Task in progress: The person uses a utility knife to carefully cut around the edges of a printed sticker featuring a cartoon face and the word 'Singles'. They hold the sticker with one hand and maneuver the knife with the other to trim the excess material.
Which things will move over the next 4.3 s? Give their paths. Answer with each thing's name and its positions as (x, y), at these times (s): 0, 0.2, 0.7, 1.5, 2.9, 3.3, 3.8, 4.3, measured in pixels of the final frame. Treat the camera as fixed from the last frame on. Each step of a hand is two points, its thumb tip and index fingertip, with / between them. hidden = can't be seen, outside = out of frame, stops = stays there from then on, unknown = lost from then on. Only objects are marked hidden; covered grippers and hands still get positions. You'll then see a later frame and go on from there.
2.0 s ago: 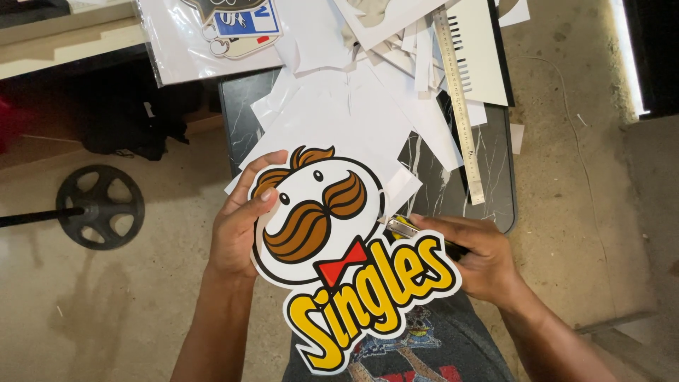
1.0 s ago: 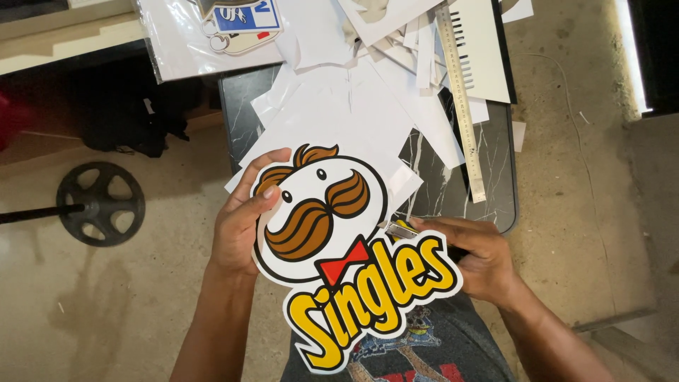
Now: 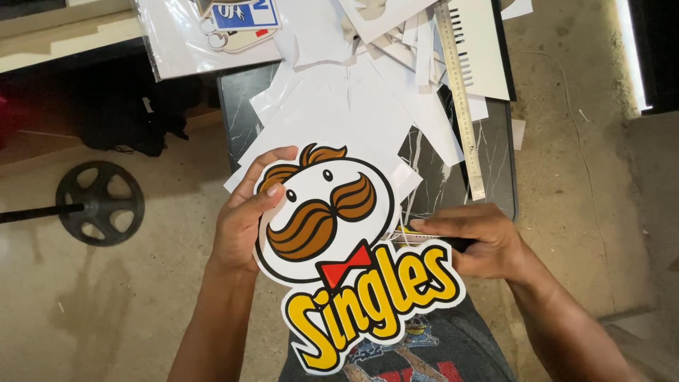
Singles cartoon face sticker cutout: (348, 257) (352, 257) (347, 251) (350, 221) (374, 247) (373, 244) stops
yellow and black utility knife: (443, 240) (448, 235) (456, 193) (489, 201) (435, 270) stops
left hand: (278, 188)/(292, 153) (282, 185)/(297, 151) (279, 184)/(292, 149) (281, 225)/(262, 178) (319, 283)/(313, 238) stops
right hand: (430, 255)/(422, 226) (435, 248)/(423, 221) (447, 209)/(438, 174) (511, 188)/(496, 166) (398, 257)/(421, 224) (397, 250)/(419, 220) (396, 244)/(418, 224) (398, 243)/(418, 221)

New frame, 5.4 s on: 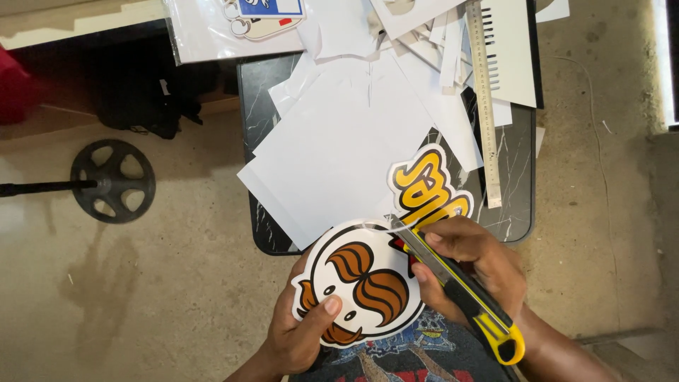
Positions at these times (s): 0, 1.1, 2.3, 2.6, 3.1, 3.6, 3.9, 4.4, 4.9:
Singles cartoon face sticker cutout: (386, 254) (388, 262) (390, 243) (386, 257) (390, 262) (401, 264) (395, 262) (365, 245) (458, 161)
yellow and black utility knife: (458, 289) (455, 244) (569, 259) (455, 305) (454, 314) (512, 296) (513, 274) (529, 214) (594, 153)
left hand: (333, 295)/(334, 246) (337, 285)/(338, 237) (346, 293)/(339, 250) (350, 307)/(346, 282) (351, 310)/(345, 298) (340, 312)/(321, 252) (335, 305)/(305, 232) (307, 173)/(334, 120) (256, 91)/(323, 87)
right hand: (418, 260)/(443, 243) (411, 248)/(436, 226) (522, 261)/(539, 186) (428, 311)/(434, 294) (428, 302)/(425, 288) (467, 277)/(509, 244) (474, 255)/(497, 217) (498, 202)/(490, 163) (593, 124)/(574, 104)

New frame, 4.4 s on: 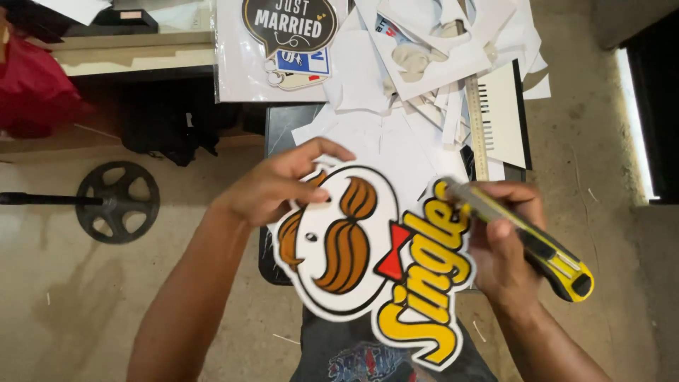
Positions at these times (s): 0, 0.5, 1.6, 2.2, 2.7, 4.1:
Singles cartoon face sticker cutout: (377, 258) (460, 196) (378, 243) (385, 252) (386, 254) (392, 257)
yellow and black utility knife: (520, 238) (577, 196) (485, 247) (490, 262) (491, 266) (505, 269)
left hand: (331, 190)/(356, 150) (292, 122)/(347, 124) (332, 236)/(352, 211) (331, 241)/(355, 216) stops
right hand: (494, 225)/(487, 195) (574, 170)/(558, 155) (462, 246)/(458, 232) (468, 262)/(464, 251) (468, 265)/(467, 252) (477, 270)/(473, 263)

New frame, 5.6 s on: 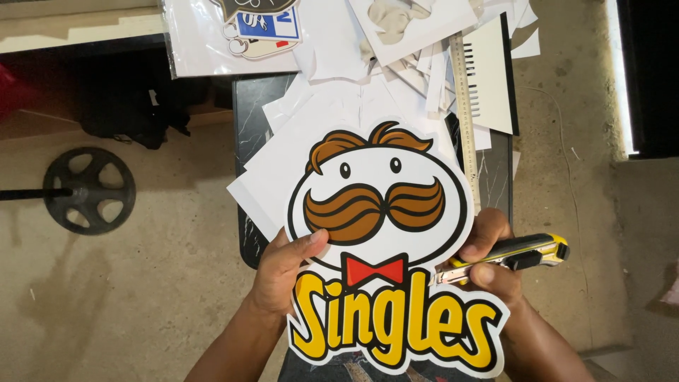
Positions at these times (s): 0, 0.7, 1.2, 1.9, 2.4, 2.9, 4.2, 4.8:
Singles cartoon face sticker cutout: (382, 250) (382, 252) (381, 257) (352, 223) (343, 232) (343, 237) (335, 232) (330, 229)
yellow and black utility knife: (504, 259) (501, 249) (502, 241) (566, 218) (495, 266) (488, 266) (480, 259) (484, 260)
left hand: (319, 235)/(342, 203) (319, 232)/(343, 203) (320, 233)/(348, 205) (309, 243)/(325, 208) (328, 275)/(338, 242) (337, 283)/(347, 248) (335, 284)/(346, 244) (328, 283)/(341, 243)
right hand: (478, 268)/(475, 254) (475, 265)/(472, 253) (473, 263)/(468, 255) (532, 188)/(528, 169) (448, 223)/(491, 215) (443, 224)/(488, 223) (435, 216)/(477, 215) (433, 214)/(478, 212)

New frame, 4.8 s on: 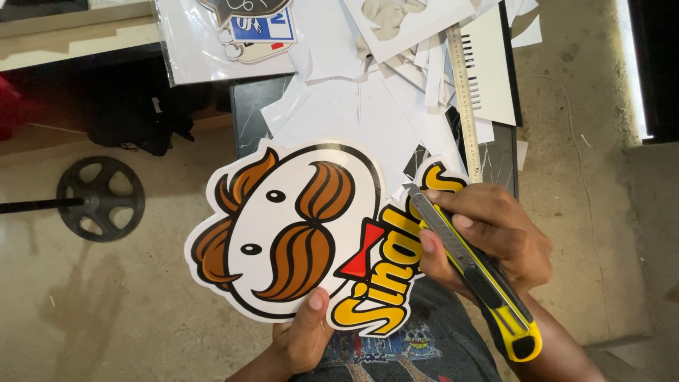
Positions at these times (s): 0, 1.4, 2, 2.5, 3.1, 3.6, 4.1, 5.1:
yellow and black utility knife: (475, 271) (487, 282) (486, 283) (491, 279) (491, 283) (491, 282) (488, 284) (457, 286)
left hand: (322, 292)/(336, 250) (315, 287)/(327, 245) (310, 288)/(320, 242) (312, 288)/(322, 237) (311, 286)/(317, 237) (310, 290)/(315, 238) (309, 288)/(313, 238) (309, 288)/(310, 236)
right hand: (423, 223)/(468, 221) (426, 235)/(467, 228) (421, 238)/(458, 228) (429, 244)/(476, 224) (426, 234)/(465, 224) (429, 237)/(473, 224) (425, 236)/(461, 227) (412, 252)/(445, 242)

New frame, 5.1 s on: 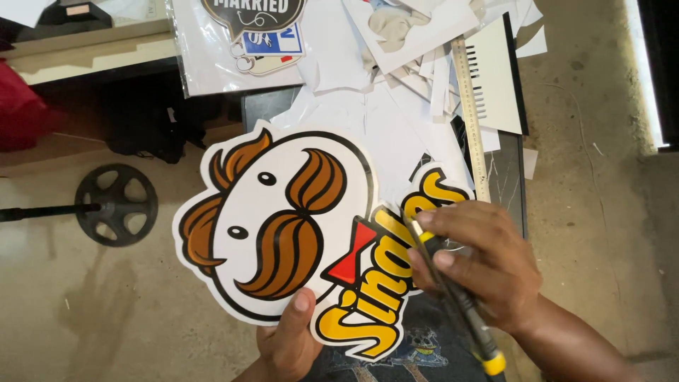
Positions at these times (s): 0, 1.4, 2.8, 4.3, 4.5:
Singles cartoon face sticker cutout: (320, 236) (309, 254) (310, 250) stops
yellow and black utility knife: (454, 292) (435, 285) (476, 299) (469, 297) (462, 297)
left hand: (308, 293)/(311, 241) (304, 305)/(295, 250) (305, 307)/(293, 248) (305, 301)/(300, 247) (307, 301)/(299, 248)
right hand: (410, 258)/(441, 248) (412, 288)/(437, 282) (428, 267)/(483, 256) (420, 258)/(468, 253) (415, 258)/(457, 254)

